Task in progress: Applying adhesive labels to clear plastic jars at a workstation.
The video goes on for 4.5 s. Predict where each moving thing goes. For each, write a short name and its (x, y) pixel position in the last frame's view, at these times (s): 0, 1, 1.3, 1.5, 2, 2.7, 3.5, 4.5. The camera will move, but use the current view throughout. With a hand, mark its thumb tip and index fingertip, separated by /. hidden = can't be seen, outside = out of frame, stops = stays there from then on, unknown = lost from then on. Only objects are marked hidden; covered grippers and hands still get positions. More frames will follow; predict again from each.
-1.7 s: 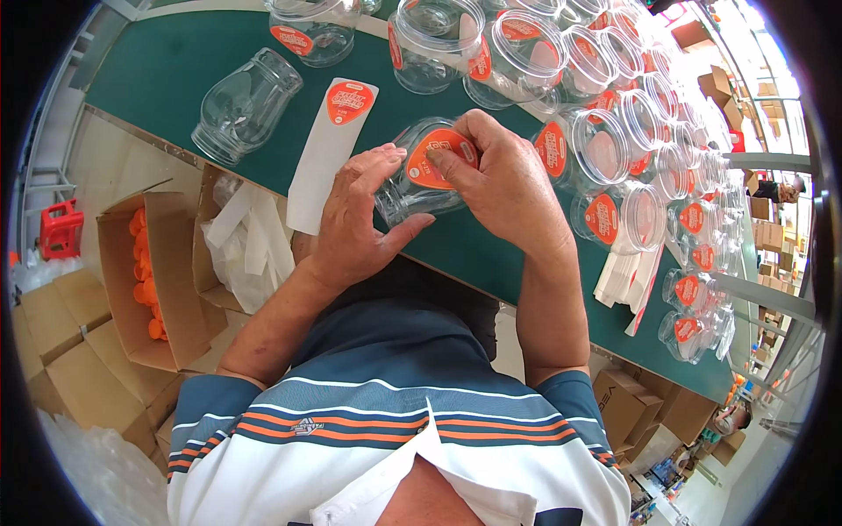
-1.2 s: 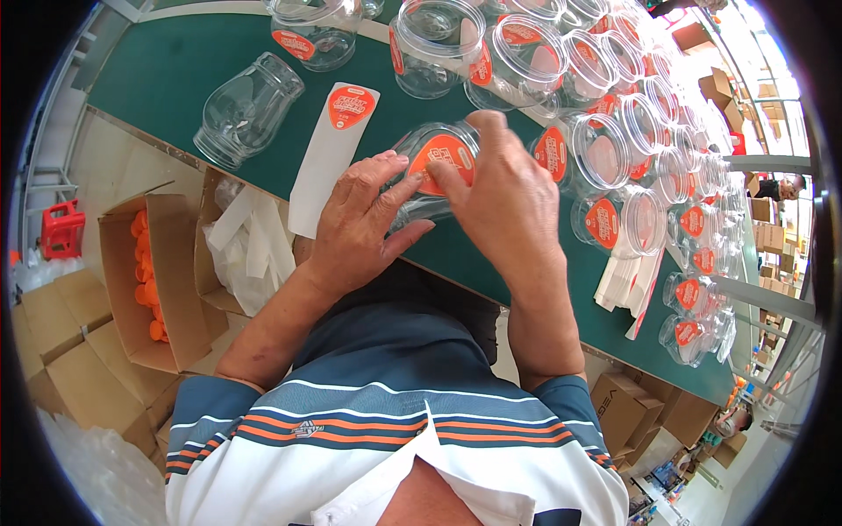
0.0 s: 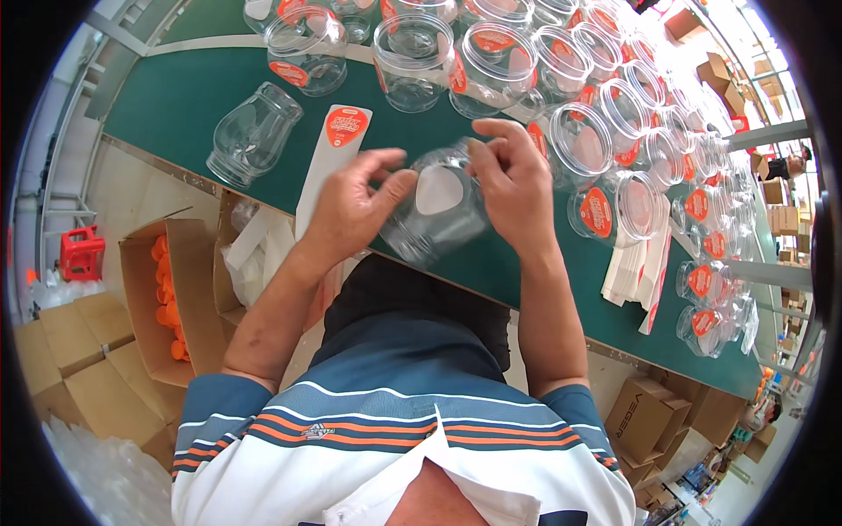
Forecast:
clear plastic jar: (437, 204) (414, 185) (414, 185) (414, 185) (414, 185) (414, 185) (414, 185) (426, 189)
white backing strip with one label: (330, 168) (384, 201) (375, 187) (366, 192) (372, 194) hidden hidden hidden
orange teardrop label: (438, 189) hidden hidden hidden hidden (410, 195) (410, 195) (419, 193)
orange teardrop label: (345, 126) (414, 151) (396, 135) (379, 145) (386, 155) (403, 159) (397, 150) (448, 169)
left hand: (405, 183)/(388, 149) (374, 188)/(366, 138) (369, 181)/(358, 140) (373, 188)/(361, 148) (375, 203)/(367, 159) (228, 248)/(215, 233) (407, 185)/(390, 142) (413, 231)/(397, 163)
right hand: (472, 153)/(475, 133) (409, 149)/(417, 119) (403, 168)/(404, 150) (398, 186)/(394, 176) (408, 192)/(405, 190) (452, 175)/(447, 168) (417, 169)/(424, 153) (452, 157)/(475, 163)

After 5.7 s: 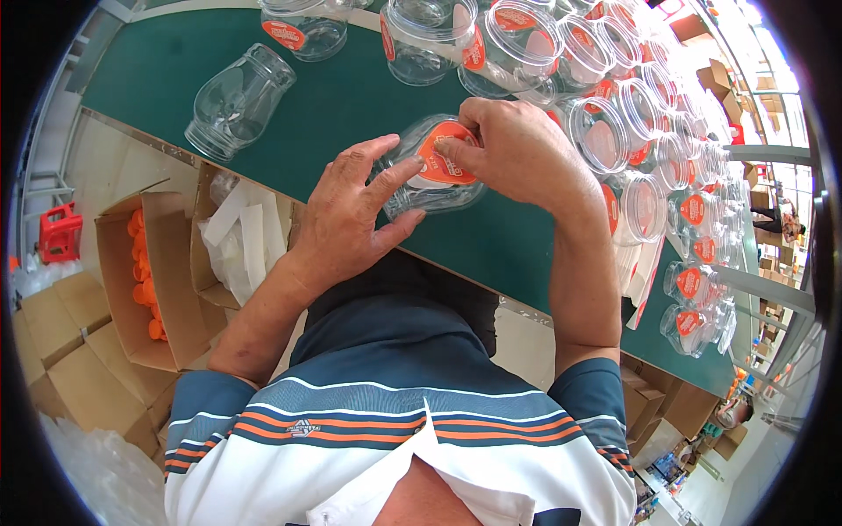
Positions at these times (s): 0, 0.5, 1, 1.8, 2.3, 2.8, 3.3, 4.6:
clear plastic jar: (428, 168) (441, 158) (499, 116) (660, 260) (650, 259) (494, 127) stops
clear plastic jar: (239, 101) (239, 101) (242, 93) (372, 179) (412, 186) (411, 177) (440, 188) (402, 205)
white backing strip with three labels: (645, 284) (645, 284) (645, 284) (645, 284) (645, 284) (653, 276) (725, 323) (357, 128)
orange teardrop label: (445, 154) (446, 144) (474, 145) (665, 274) (637, 263) (468, 156) stops
left hand: (411, 211)/(420, 162) (443, 209)/(464, 162) (260, 110)/(218, 63) (338, 199)/(374, 159) (390, 183)/(405, 170) (374, 160)/(394, 151) (405, 214)/(420, 183) (368, 213)/(366, 182)
right hand: (458, 147)/(482, 142) (482, 161)/(497, 147) (512, 140)/(514, 123) (645, 267)/(663, 263) (631, 227)/(645, 212) (639, 302)/(657, 297) (691, 356)/(691, 356) (411, 195)/(418, 181)

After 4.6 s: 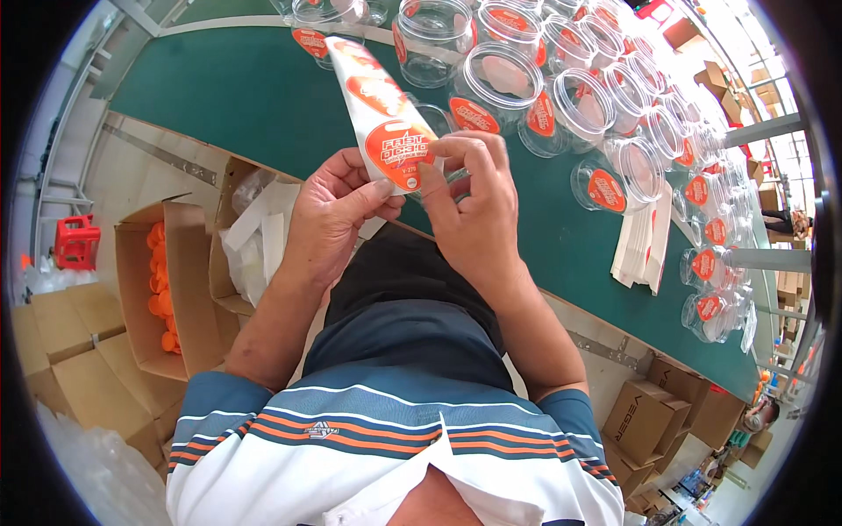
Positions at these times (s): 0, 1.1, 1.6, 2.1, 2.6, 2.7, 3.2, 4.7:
white backing strip with three labels: (378, 112) (403, 96) (392, 90) (338, 96) (353, 98) (370, 103) (352, 143) (352, 143)
orange teardrop label: (400, 153) (400, 155) (395, 148) (385, 161) (383, 165) (389, 161) (452, 118) (530, 146)
orange teardrop label: (375, 95) (410, 67) (397, 68) (338, 94) (353, 85) (372, 82) (352, 137) (352, 137)
left hand: (387, 187)/(386, 162) (392, 200)/(394, 169) (385, 191)/(383, 172) (384, 198)/(382, 183) (368, 195)/(371, 179) (355, 189)/(357, 174) (311, 171)/(306, 162) (439, 205)/(458, 177)
right hand: (427, 167)/(432, 151) (417, 189)/(413, 186) (414, 187)/(407, 178) (418, 189)/(410, 182) (414, 190)/(409, 185) (421, 186)/(416, 182) (481, 154)/(480, 151) (546, 153)/(547, 146)

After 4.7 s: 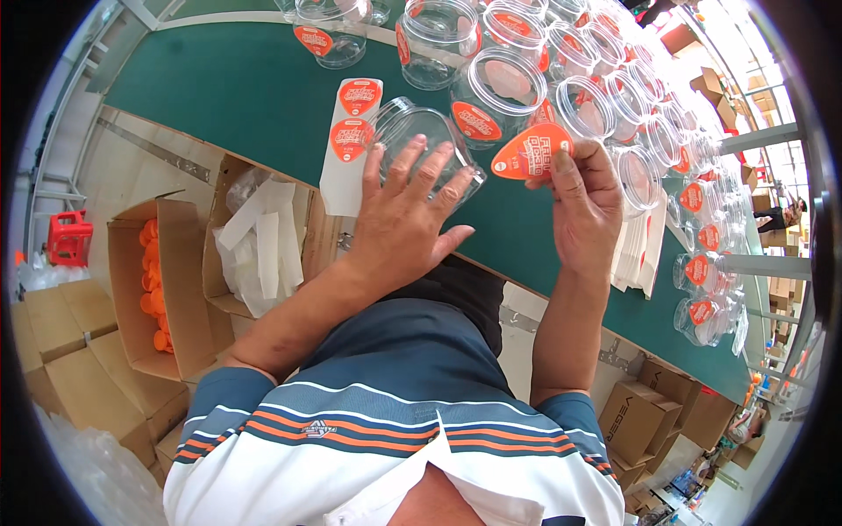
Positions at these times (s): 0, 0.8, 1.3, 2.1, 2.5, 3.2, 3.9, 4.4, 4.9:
clear plastic jar: (424, 151) (458, 198) (465, 199) (464, 197) (468, 191) (469, 199) stops
orange teardrop label: (531, 153) (509, 168) (470, 181) (467, 183) (465, 182) (461, 187) (466, 196) (465, 199) (469, 187)
left hand: (438, 209)/(458, 182) (445, 244)/(446, 215) (455, 247)/(447, 209) (457, 246)/(457, 210) (453, 246)/(461, 206) (451, 247)/(449, 209) (448, 244)/(454, 205) (445, 244)/(453, 197) (445, 242)/(452, 185)
right hand: (547, 160)/(548, 153) (528, 164)/(525, 169) (485, 174)/(489, 185) (480, 180)/(488, 190) (493, 179)/(507, 173) (481, 170)/(486, 152) (475, 177)/(476, 173) (477, 175)/(479, 173) (483, 164)/(484, 159)

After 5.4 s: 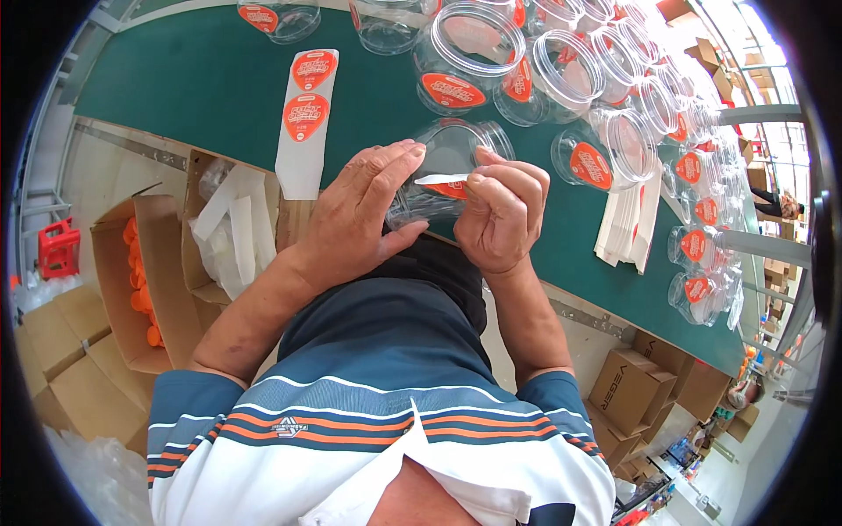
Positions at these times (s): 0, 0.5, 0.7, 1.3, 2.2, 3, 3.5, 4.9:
orange teardrop label: (445, 184) (483, 148) (475, 152) (468, 161) (466, 162) (460, 161) (472, 158) (446, 183)
left hand: (416, 220)/(424, 155) (415, 219)/(414, 140) (412, 215)/(414, 139) (410, 216)/(426, 142) (415, 217)/(431, 143) (411, 217)/(443, 163) (444, 204)/(472, 155) (452, 311)/(465, 299)
right hand: (465, 175)/(470, 181) (515, 119)/(514, 113) (490, 114)/(486, 115) (473, 130)/(476, 131) (473, 136)/(476, 135) (471, 145)/(476, 138) (513, 178)/(506, 175) (499, 166)/(495, 171)

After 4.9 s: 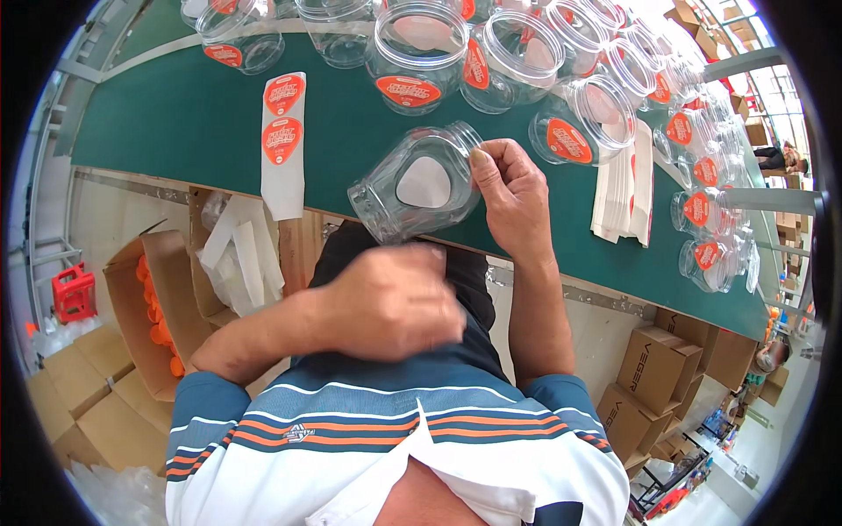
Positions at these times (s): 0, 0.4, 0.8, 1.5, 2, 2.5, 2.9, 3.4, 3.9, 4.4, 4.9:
white backing strip with three labels: (282, 145) (286, 144) (254, 161) (327, 133) (295, 125) (317, 130) (286, 123) (277, 155) stops
orange teardrop label: (282, 139) (284, 139) (255, 158) (342, 131) (319, 124) (337, 129) (378, 124) (352, 139) (438, 118) (430, 159) (430, 161)
left hand: (444, 309)/(455, 295) (281, 169)/(261, 144) (276, 175)/(234, 142) (320, 172)/(307, 124) (326, 179)/(320, 149) (328, 180)/(324, 149) (267, 160)/(255, 134) (361, 164)/(364, 141) (398, 202)/(365, 136) (409, 222)/(388, 163) (409, 221)/(393, 166)
right hand: (475, 158)/(472, 164) (471, 148)/(468, 149) (471, 148)/(492, 120) (374, 135)/(394, 94) (356, 169)/(350, 158) (377, 163)/(369, 163) (426, 149)/(426, 145) (399, 171)/(399, 165) (463, 120)/(458, 118) (439, 148)/(457, 158) (439, 151)/(458, 157)

